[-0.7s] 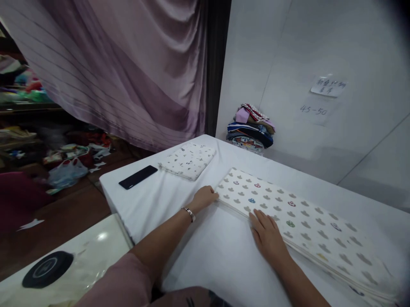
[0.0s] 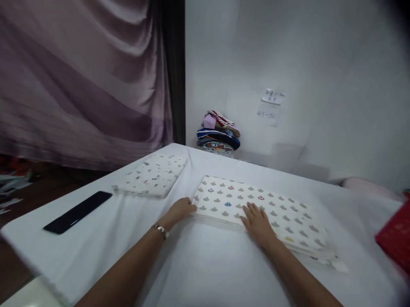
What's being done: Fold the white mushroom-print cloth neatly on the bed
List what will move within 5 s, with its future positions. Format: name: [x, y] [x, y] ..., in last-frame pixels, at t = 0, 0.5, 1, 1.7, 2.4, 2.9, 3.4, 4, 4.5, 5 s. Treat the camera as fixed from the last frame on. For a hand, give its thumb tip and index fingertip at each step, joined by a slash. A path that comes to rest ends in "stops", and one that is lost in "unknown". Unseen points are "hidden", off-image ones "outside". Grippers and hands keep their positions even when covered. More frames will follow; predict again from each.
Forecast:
white mushroom-print cloth: [251, 206] [249, 208] [249, 208] [251, 207] [275, 210] [287, 213] [289, 216] [289, 215] [290, 216] [298, 216]
left hand: [193, 208]/[190, 209] [199, 201]/[195, 201] [199, 199]/[194, 202] [196, 203]/[189, 205] [266, 176]/[262, 174] [329, 226]/[322, 232] [272, 210]/[267, 201] [275, 215]/[270, 205] [276, 213]/[272, 205] [276, 235]/[272, 212]
right hand: [243, 217]/[243, 207] [245, 201]/[248, 192] [239, 198]/[243, 190] [241, 197]/[245, 190] [267, 184]/[260, 181] [323, 215]/[302, 207] [314, 215]/[306, 210] [317, 222]/[321, 210] [320, 226]/[322, 215] [330, 215]/[329, 208]

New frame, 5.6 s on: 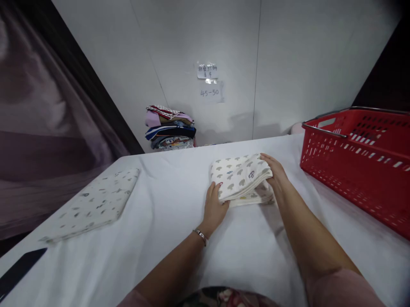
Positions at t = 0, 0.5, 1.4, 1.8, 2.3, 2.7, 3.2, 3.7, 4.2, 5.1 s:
white mushroom-print cloth: [240, 177] [232, 175] [239, 179] [238, 179] [238, 180] [222, 190] [222, 188] [223, 197] [224, 207] [223, 209]
left hand: [227, 200]/[221, 183] [225, 193]/[214, 181] [214, 198]/[209, 185] [210, 201]/[211, 185] [213, 201]/[216, 185] [191, 187]/[198, 177] [222, 206]/[226, 199] [218, 220]/[220, 226] [204, 233]/[200, 241] [210, 211]/[206, 197]
right hand: [259, 157]/[261, 153] [237, 138]/[239, 135] [262, 169]/[263, 163] [263, 175]/[263, 169] [265, 178]/[266, 169] [245, 204]/[250, 183] [251, 174]/[251, 178] [253, 191]/[254, 190] [253, 207]/[258, 212] [239, 186]/[239, 176]

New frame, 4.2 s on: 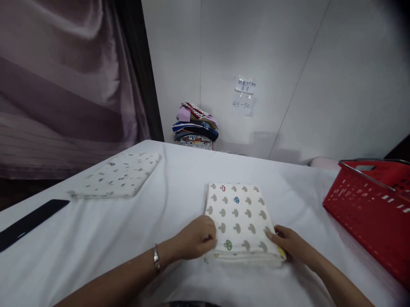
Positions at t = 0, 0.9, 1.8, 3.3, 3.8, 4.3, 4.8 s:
white mushroom-print cloth: [240, 218] [235, 220] [241, 198] [239, 191] [241, 192] [241, 192] [242, 195]
left hand: [218, 237]/[212, 244] [223, 217]/[221, 201] [222, 194]/[211, 183] [235, 217]/[233, 219] [235, 213]/[234, 216] [238, 221]/[239, 217] [237, 225]/[239, 226]
right hand: [269, 228]/[271, 236] [256, 202]/[257, 192] [260, 183]/[265, 172] [263, 217]/[254, 213] [266, 215]/[258, 211] [268, 220]/[260, 214] [267, 219]/[259, 211]

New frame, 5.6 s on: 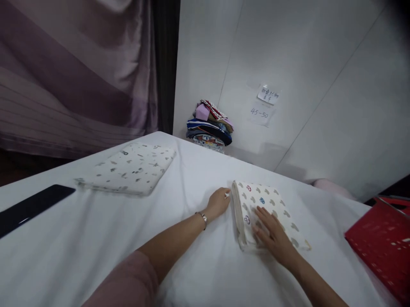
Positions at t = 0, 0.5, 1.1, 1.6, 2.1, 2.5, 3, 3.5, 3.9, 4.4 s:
left hand: [229, 197]/[232, 192] [235, 186]/[240, 181] [232, 186]/[239, 183] [233, 185]/[240, 183] [232, 184]/[238, 182] [231, 183]/[238, 181] [231, 185]/[236, 182] [238, 183]/[238, 179] [238, 186]/[237, 182] [252, 197]/[251, 186]
right hand: [255, 230]/[254, 212] [243, 243]/[244, 218] [246, 243]/[243, 219] [238, 223]/[241, 203] [230, 231]/[231, 208] [230, 232]/[229, 211] [230, 232]/[229, 211] [230, 231]/[228, 211] [230, 239]/[228, 219] [228, 242]/[227, 220]

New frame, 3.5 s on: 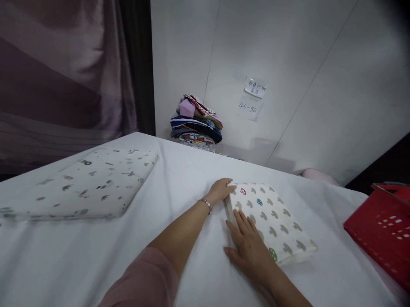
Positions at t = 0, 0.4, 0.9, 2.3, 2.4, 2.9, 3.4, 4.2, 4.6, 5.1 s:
white mushroom-print cloth: [265, 217] [265, 216] [265, 217] [260, 221] [259, 220] [260, 217] [270, 218] [272, 221] [268, 222] [277, 228]
left hand: [233, 185]/[232, 180] [233, 188]/[232, 183] [250, 200]/[248, 188] [278, 243]/[273, 220] [277, 242]/[273, 219] [275, 240]/[273, 220] [281, 263]/[280, 255] [279, 266]/[281, 261] [247, 229]/[246, 229] [267, 258]/[276, 253]
right hand: [230, 247]/[226, 222] [231, 257]/[226, 231] [229, 261]/[225, 233] [268, 204]/[271, 195] [272, 209]/[275, 198] [272, 210]/[273, 198] [318, 241]/[308, 232] [317, 253]/[306, 239] [300, 240]/[297, 230] [311, 226]/[316, 220]

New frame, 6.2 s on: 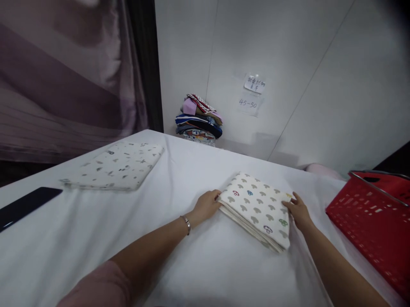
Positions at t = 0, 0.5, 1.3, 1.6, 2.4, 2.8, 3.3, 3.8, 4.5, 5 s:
white mushroom-print cloth: [257, 206] [256, 206] [257, 204] [257, 204] [256, 204] [257, 206] [256, 205] [256, 204] [254, 203] [240, 202]
left hand: [219, 202]/[223, 197] [218, 205]/[226, 193] [226, 207]/[231, 201] [228, 205]/[233, 202] [226, 205]/[233, 205] [223, 208]/[233, 205] [223, 204]/[232, 198] [222, 202]/[230, 197] [218, 199]/[226, 194] [206, 188]/[212, 184]
right hand: [283, 201]/[294, 194] [279, 213]/[278, 205] [261, 223]/[254, 219] [261, 220]/[256, 220] [264, 229]/[256, 223] [279, 247]/[271, 234] [302, 248]/[294, 245] [284, 236]/[289, 253] [276, 236]/[278, 246] [284, 226]/[283, 228]

